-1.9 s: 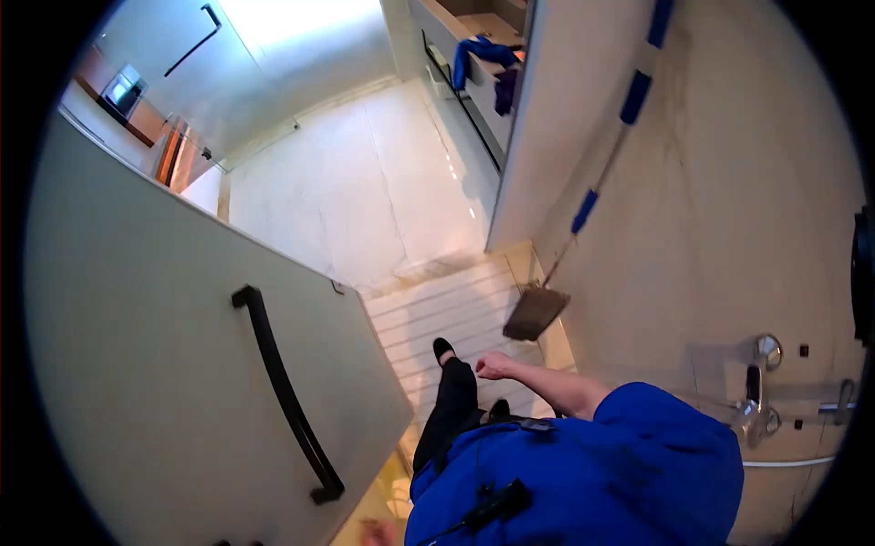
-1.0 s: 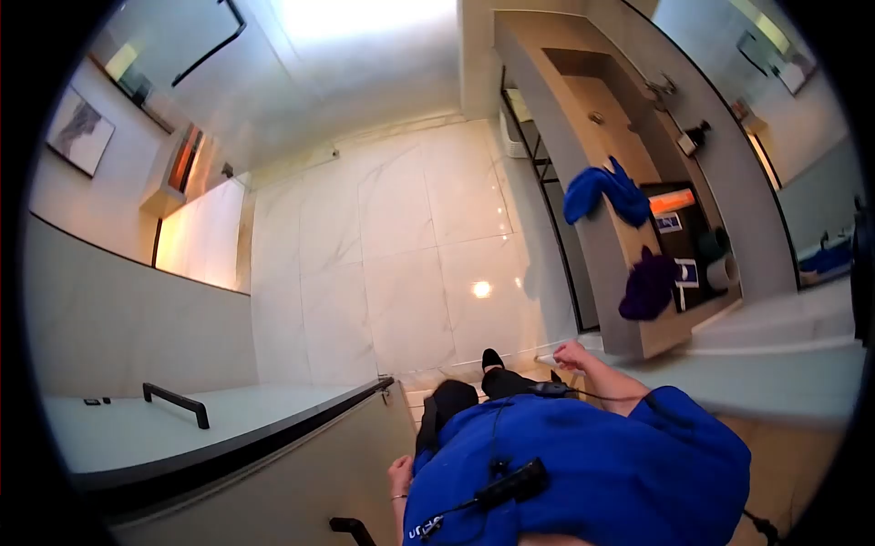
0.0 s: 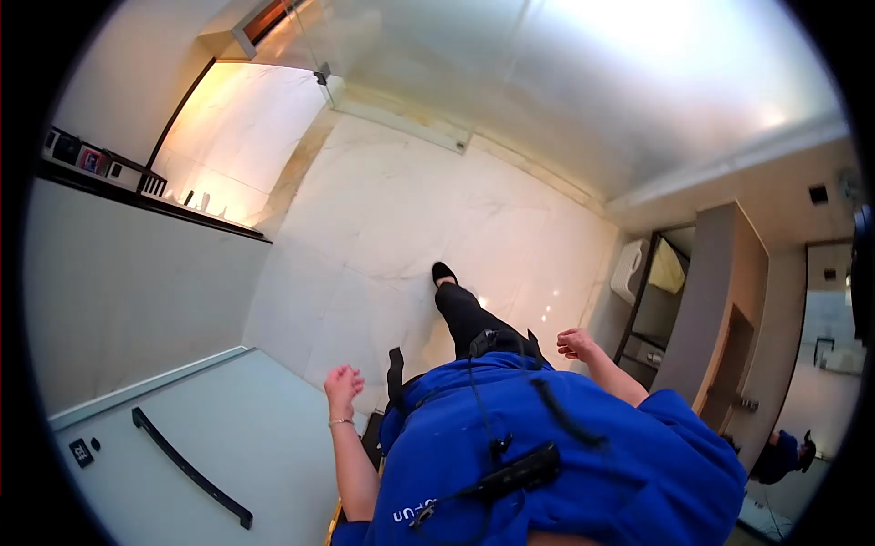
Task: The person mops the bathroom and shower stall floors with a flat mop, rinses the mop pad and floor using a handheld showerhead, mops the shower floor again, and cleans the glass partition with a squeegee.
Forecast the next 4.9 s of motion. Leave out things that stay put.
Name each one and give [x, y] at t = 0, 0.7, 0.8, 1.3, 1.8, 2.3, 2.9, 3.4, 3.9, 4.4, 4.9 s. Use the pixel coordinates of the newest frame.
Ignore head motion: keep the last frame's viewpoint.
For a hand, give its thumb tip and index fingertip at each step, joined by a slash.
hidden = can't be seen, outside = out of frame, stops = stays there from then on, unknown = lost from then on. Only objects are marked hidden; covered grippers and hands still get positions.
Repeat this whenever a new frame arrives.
black-handled squeegee: hidden hidden hidden [197, 272] [197, 272] [197, 272] [197, 272] [159, 243] [201, 158] [247, 150] [297, 247]
left hand: [348, 366]/[352, 368] [328, 317]/[327, 319] [246, 248]/[252, 251] [179, 214]/[179, 223] [223, 208]/[229, 215] [201, 280]/[207, 282] [236, 321]/[237, 331] [175, 242]/[181, 249] [196, 129]/[202, 134] [253, 88]/[256, 92] [325, 131]/[326, 134]
right hand: [558, 336]/[558, 335] [326, 106]/[330, 110] [303, 107]/[308, 112] [249, 116]/[252, 118] [155, 169]/[158, 169] [150, 223]/[153, 223] [172, 266]/[173, 266] [133, 237]/[134, 238] [171, 150]/[173, 150] [201, 122]/[208, 126] [239, 204]/[254, 212]

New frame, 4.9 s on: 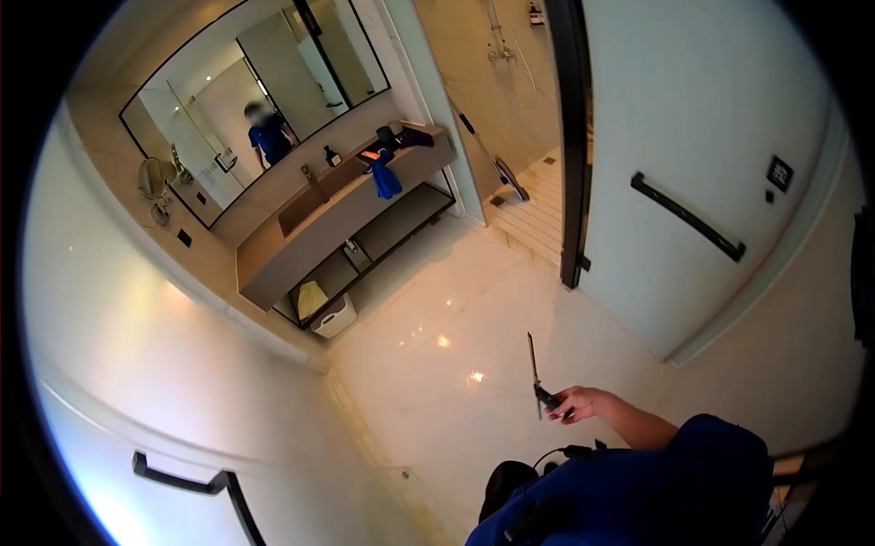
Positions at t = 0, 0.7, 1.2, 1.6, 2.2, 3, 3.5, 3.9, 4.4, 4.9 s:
black-handled squeegee: [539, 390] [519, 235] [512, 189] [533, 163] [561, 154] [584, 143] [594, 127] [615, 146] [594, 208] hidden
frosted glass shower door with black handle: hidden [614, 116] [614, 116] [614, 116] [614, 116] [614, 116] [606, 117] [572, 94] [593, 168] [593, 168]
left hand: [475, 478]/[478, 479] [403, 252]/[405, 254] [431, 268]/[432, 272] [435, 213]/[433, 212] [484, 158]/[483, 159] [588, 88]/[592, 89] [605, 74]/[614, 75] [593, 73]/[597, 71] [632, 135]/[635, 138] unknown
right hand: [557, 415]/[547, 407] [508, 234]/[505, 230] [508, 173]/[506, 172] [519, 143]/[521, 146] [556, 129]/[551, 132] [583, 118]/[579, 118] [591, 103]/[590, 105] [615, 120]/[612, 122] [598, 183]/[601, 182] unknown

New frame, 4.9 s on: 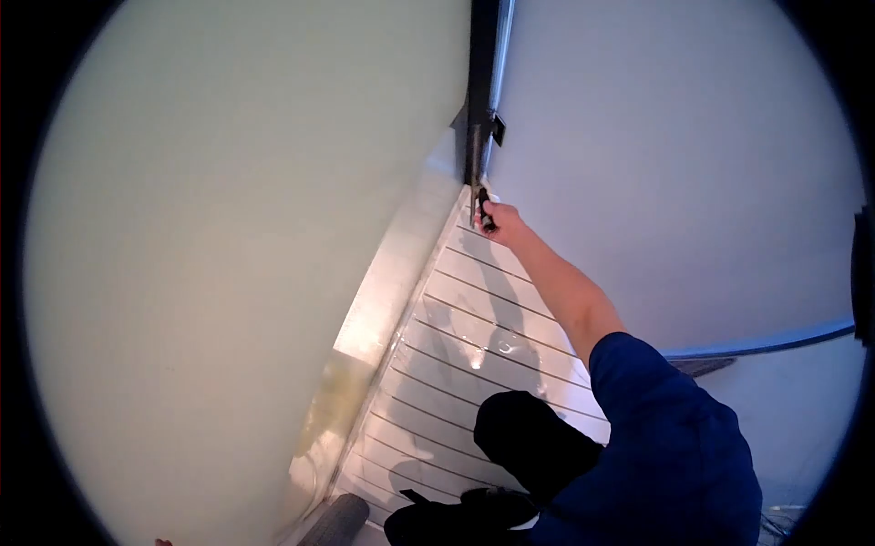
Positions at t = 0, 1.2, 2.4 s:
black-handled squeegee: hidden [327, 443] [335, 477]

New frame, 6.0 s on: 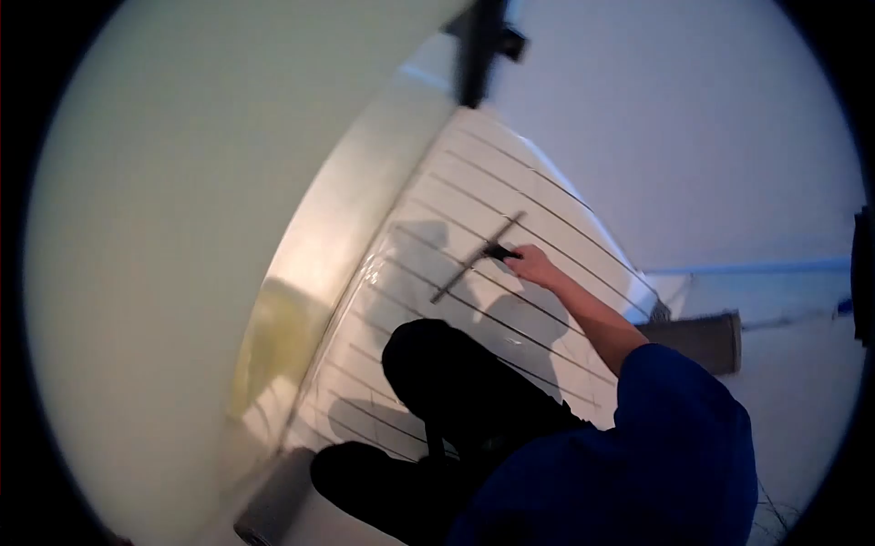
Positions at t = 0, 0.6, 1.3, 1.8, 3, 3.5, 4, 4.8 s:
black-handled squeegee: [489, 251] [406, 346] [353, 396] [343, 336] [399, 431] [426, 377] [440, 484] [441, 511]
right hand: [484, 251]/[487, 253] [406, 373]/[416, 364] [375, 418]/[383, 407] [359, 355]/[373, 355] [411, 444]/[423, 446] [439, 399]/[441, 389] [435, 481]/[443, 485] [426, 504]/[450, 518]

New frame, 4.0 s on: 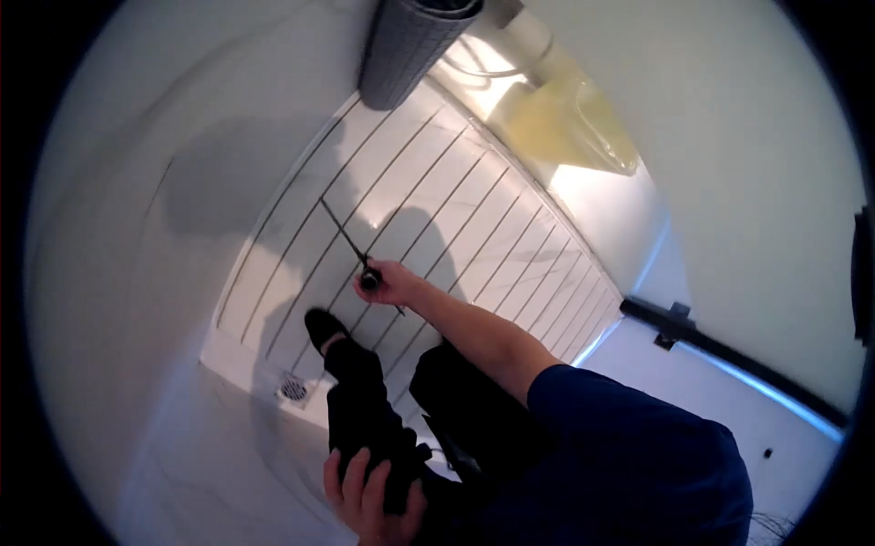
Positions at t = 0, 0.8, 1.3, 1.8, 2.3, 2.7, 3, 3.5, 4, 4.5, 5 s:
black-handled squeegee: [366, 266] [469, 305] [408, 221] [365, 208] [381, 440] [369, 277] [395, 383] [415, 409] [454, 437] [311, 374] [376, 480]
left hand: [411, 483]/[383, 468] [523, 497]/[510, 490] [566, 462]/[553, 462] [608, 432]/[591, 435] [594, 444]/[584, 447] [593, 451]/[584, 452] [594, 452]/[585, 455] [596, 456]/[587, 458] [595, 456]/[586, 458] [584, 455]/[574, 460] [591, 456]/[582, 461]
right hand: [370, 259]/[366, 271] [481, 288]/[463, 316] [414, 204]/[400, 226] [356, 212]/[353, 219] [383, 440]/[390, 444] [372, 286]/[371, 294] [395, 399]/[398, 401] [423, 405]/[431, 411] [456, 439]/[461, 441] [310, 369]/[315, 376] [200, 521]/[218, 526]

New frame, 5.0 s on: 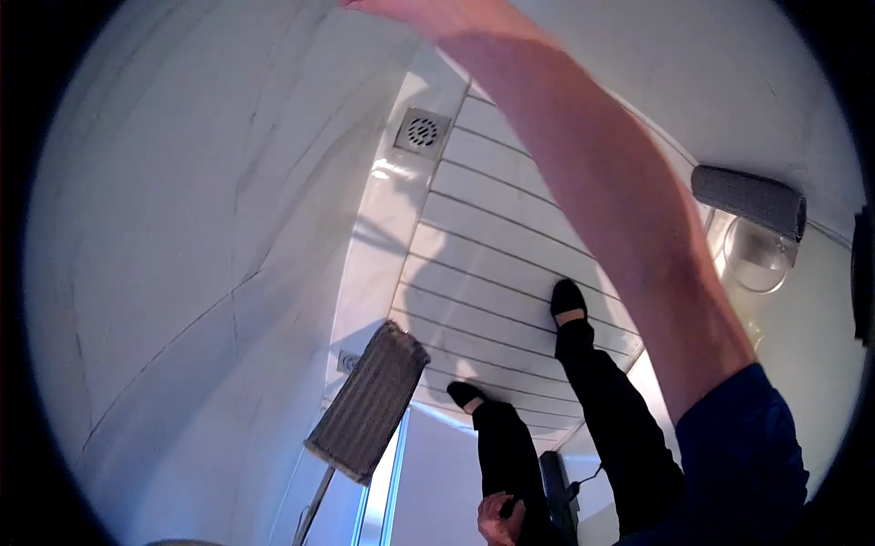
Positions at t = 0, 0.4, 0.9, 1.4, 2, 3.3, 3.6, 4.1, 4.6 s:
black-handled squeegee: [386, 262] [283, 368] outside [320, 379] [707, 303] [815, 388] [714, 423] [553, 514] [493, 517]
frosted glass shower door with black handle: [437, 485] [437, 485] [437, 485] [437, 485] [437, 485] outside outside outside outside
left hand: [520, 504]/[510, 500] [512, 505]/[502, 501] [504, 508]/[492, 504] [499, 509]/[489, 503] outside unknown
right hand: outside [316, 385]/[321, 369] outside [333, 394]/[346, 380] [700, 340]/[690, 357] [823, 385]/[833, 374] [727, 427]/[763, 392] [577, 516]/[617, 498] [501, 523]/[514, 519]

